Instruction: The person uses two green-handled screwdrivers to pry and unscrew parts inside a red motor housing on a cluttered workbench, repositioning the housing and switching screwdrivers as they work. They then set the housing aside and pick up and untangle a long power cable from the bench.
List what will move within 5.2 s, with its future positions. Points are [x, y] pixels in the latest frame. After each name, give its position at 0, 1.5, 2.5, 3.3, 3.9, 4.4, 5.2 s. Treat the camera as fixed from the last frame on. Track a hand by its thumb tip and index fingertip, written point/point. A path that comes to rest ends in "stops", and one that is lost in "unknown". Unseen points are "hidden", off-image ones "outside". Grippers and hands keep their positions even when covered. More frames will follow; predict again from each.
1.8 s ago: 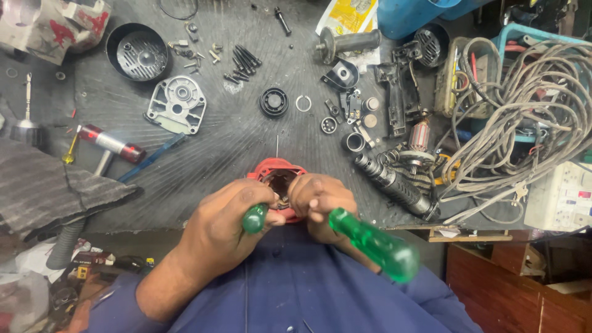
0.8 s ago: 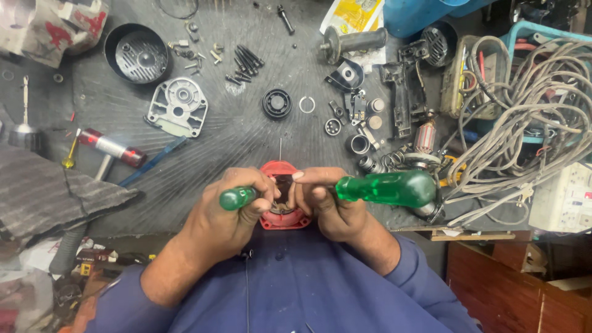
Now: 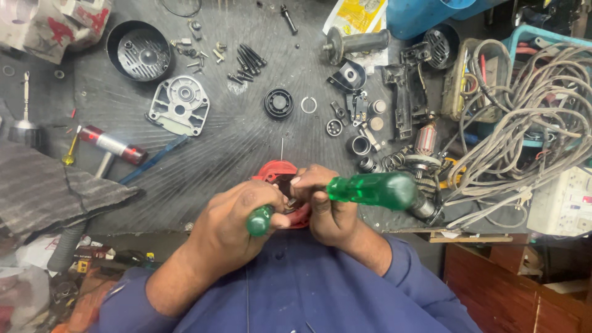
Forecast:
large green-handled screwdriver: [347, 190] [355, 185] [343, 211] [357, 202] [360, 226] [358, 216] [356, 225]
green-handled screwdriver with yellow shaft: [263, 217] [252, 228] [261, 210] [269, 197] [265, 210] [265, 212] [274, 208]
left hand: [293, 220]/[275, 200] [281, 234]/[270, 213] [284, 217]/[273, 199] [292, 202]/[280, 185] [286, 212]/[275, 198] [291, 224]/[283, 198] [285, 223]/[285, 208]
right hand: [319, 199]/[299, 184] [325, 198]/[305, 181] [313, 212]/[294, 197] [332, 212]/[312, 210] [341, 227]/[320, 219] [337, 221]/[326, 218] [347, 223]/[323, 217]

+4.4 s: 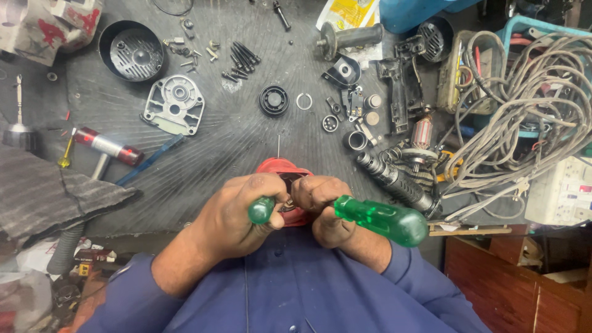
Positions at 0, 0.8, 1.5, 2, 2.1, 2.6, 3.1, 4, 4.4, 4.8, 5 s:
large green-handled screwdriver: [355, 211] [354, 219] [351, 229] [351, 229] [350, 221] [351, 221] [367, 234] [361, 236] [356, 230] [352, 229] [349, 230]
green-handled screwdriver with yellow shaft: [263, 209] [271, 205] [277, 212] [282, 200] [280, 191] [280, 208] [279, 208] [280, 210] [273, 214] stops
left hand: [289, 220]/[280, 195] [282, 219]/[283, 204] [286, 219]/[283, 206] [293, 210]/[290, 197] [288, 206]/[288, 194] [289, 219]/[285, 204] [290, 218]/[286, 202] [290, 220]/[286, 204] [284, 222]/[284, 204] [290, 221]/[284, 206] [290, 222]/[283, 207]
right hand: [334, 216]/[324, 213] [345, 217]/[321, 213] [339, 225]/[315, 217] [338, 225]/[311, 217] [332, 216]/[307, 213] [338, 220]/[311, 214] [349, 227]/[319, 219] [347, 228]/[318, 221] [345, 224]/[317, 218] [342, 224]/[317, 219] [339, 224]/[315, 220]

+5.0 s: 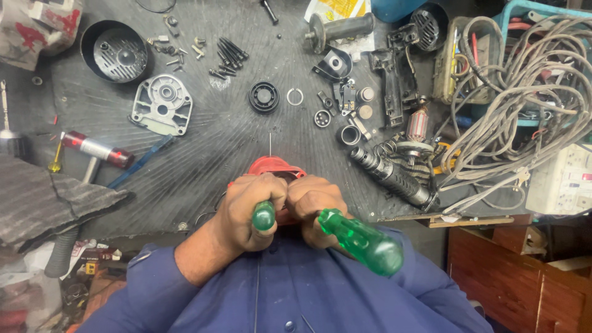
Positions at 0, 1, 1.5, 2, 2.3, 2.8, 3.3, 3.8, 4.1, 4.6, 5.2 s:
large green-handled screwdriver: [339, 228] [352, 235] [349, 229] [341, 233] [342, 231] [343, 230] [345, 228] [337, 229] [340, 229] [342, 243] [339, 253]
green-handled screwdriver with yellow shaft: [264, 215] [266, 215] [262, 216] [265, 217] [263, 221] [254, 218] [262, 213] [261, 214] [263, 212] [269, 224] [267, 233]
left hand: [278, 223]/[273, 206] [273, 226]/[274, 207] [270, 222]/[274, 207] [282, 221]/[274, 210] [282, 220]/[275, 209] [269, 217]/[268, 207] [272, 220]/[270, 207] [273, 221]/[269, 207] [275, 218]/[270, 206] [280, 229]/[275, 214] [286, 228]/[272, 223]
right hand: [328, 223]/[306, 218] [336, 231]/[311, 221] [333, 225]/[308, 218] [325, 228]/[306, 221] [329, 226]/[306, 221] [329, 225]/[304, 219] [335, 225]/[307, 218] [324, 225]/[302, 218] [322, 223]/[304, 216] [322, 235]/[306, 226] [323, 243]/[311, 234]

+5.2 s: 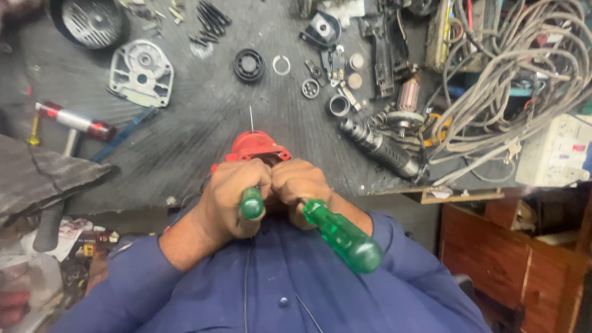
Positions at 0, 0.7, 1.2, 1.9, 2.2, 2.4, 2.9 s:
red motor housing: [257, 159] [257, 161] [258, 161] [262, 165] [264, 150] [271, 133] [257, 153]
large green-handled screwdriver: [324, 220] [375, 178] [399, 118] [312, 128] [316, 117] [322, 108] [310, 125]
green-handled screwdriver with yellow shaft: [252, 202] [212, 205] [161, 197] [202, 212] [210, 220] [199, 235] hidden
green-handled screwdriver with thin steel shaft: [252, 119] [252, 119] [252, 119] [258, 123] [260, 195] [253, 211] [218, 195]
left hand: [269, 195]/[257, 193] [222, 224]/[236, 204] [169, 208]/[182, 184] [266, 197]/[247, 203] [264, 220]/[250, 211] [244, 252]/[241, 241] [218, 231]/[205, 224]
right hand: [306, 209]/[297, 203] [349, 179]/[321, 185] [366, 142]/[364, 137] [292, 154]/[294, 151] [300, 139]/[298, 141] [309, 123]/[307, 132] [288, 146]/[296, 132]

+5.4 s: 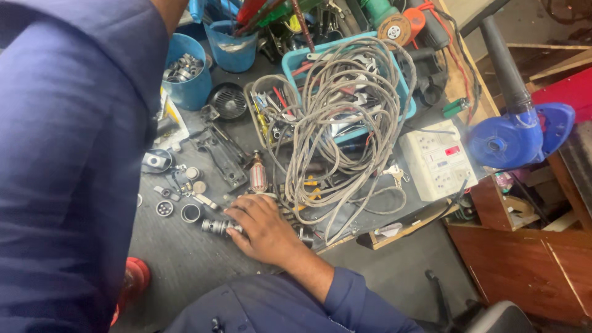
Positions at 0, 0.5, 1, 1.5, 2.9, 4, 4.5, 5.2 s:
red motor housing: [130, 285] [130, 285] [130, 285] [130, 285] [105, 296] [106, 311] [110, 270] [101, 281]
green-handled screwdriver with yellow shaft: hidden hidden [154, 69] outside outside stops
right hand: [230, 233]/[228, 210] [230, 232]/[227, 210] [236, 229]/[231, 212] [238, 230]/[234, 210] [111, 320]/[80, 278] [145, 320]/[107, 279] [167, 266]/[132, 251] [154, 318]/[155, 317]

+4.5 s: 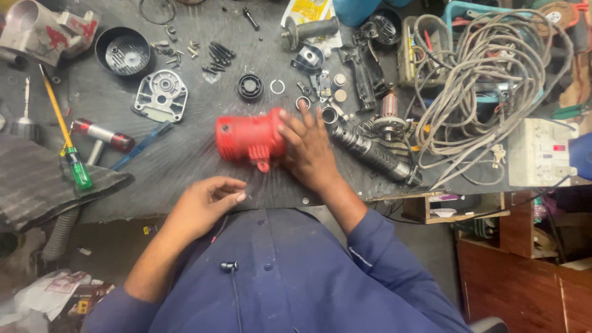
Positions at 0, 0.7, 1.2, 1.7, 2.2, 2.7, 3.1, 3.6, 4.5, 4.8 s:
long grey coiled power cable: [483, 93] [483, 93] [483, 93] [483, 93] [483, 93] [483, 93] [483, 93] [483, 93] [496, 83] outside
left hand: [242, 197]/[242, 187] [252, 204]/[246, 197] [243, 204]/[237, 200] [245, 203]/[239, 199] [248, 209]/[243, 200] [230, 194]/[229, 188] [253, 196]/[251, 185] [241, 201]/[242, 204] [167, 175]/[169, 162] [158, 169]/[161, 156]
right hand: [278, 160]/[279, 127] [259, 200]/[256, 200] [252, 199]/[251, 199] [258, 194]/[255, 200] [260, 197]/[257, 204] [265, 193]/[267, 198] [261, 207]/[266, 206] [267, 204]/[253, 182] [465, 93]/[504, 72] outside

